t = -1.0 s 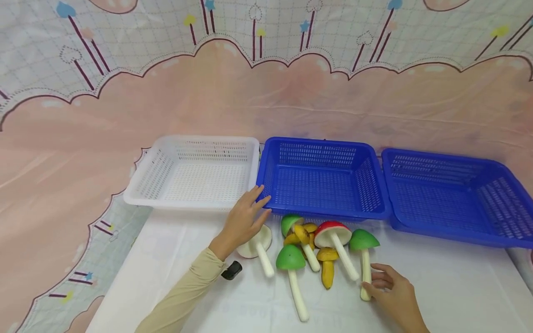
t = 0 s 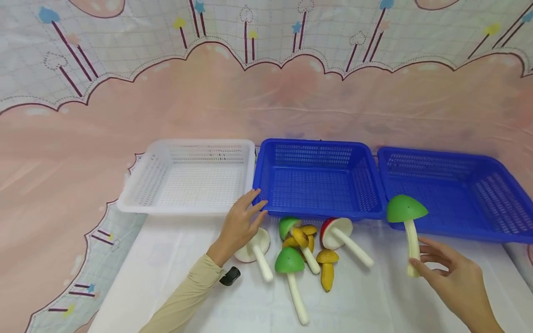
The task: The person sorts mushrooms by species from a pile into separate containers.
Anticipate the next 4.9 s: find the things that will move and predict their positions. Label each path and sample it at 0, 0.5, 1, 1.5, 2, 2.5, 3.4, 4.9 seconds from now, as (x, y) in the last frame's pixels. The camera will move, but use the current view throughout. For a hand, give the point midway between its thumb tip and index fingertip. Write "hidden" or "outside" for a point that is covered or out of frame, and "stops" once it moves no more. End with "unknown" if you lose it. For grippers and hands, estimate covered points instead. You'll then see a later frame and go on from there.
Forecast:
small green-capped mushroom: (410, 228) (412, 206) (415, 194) (413, 186) (409, 188) (401, 193) stops
right hand: (406, 248) (410, 225) (413, 210) (411, 200) (405, 200) (400, 205) (410, 202) (366, 245)

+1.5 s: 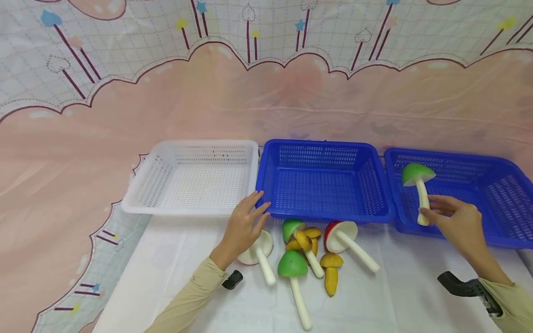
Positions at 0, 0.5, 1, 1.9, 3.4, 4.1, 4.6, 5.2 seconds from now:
small green-capped mushroom: (421, 189) (417, 191) (409, 195) stops
right hand: (419, 203) (413, 203) (407, 208) (418, 205) (371, 249) (342, 263) (325, 272) (304, 292)

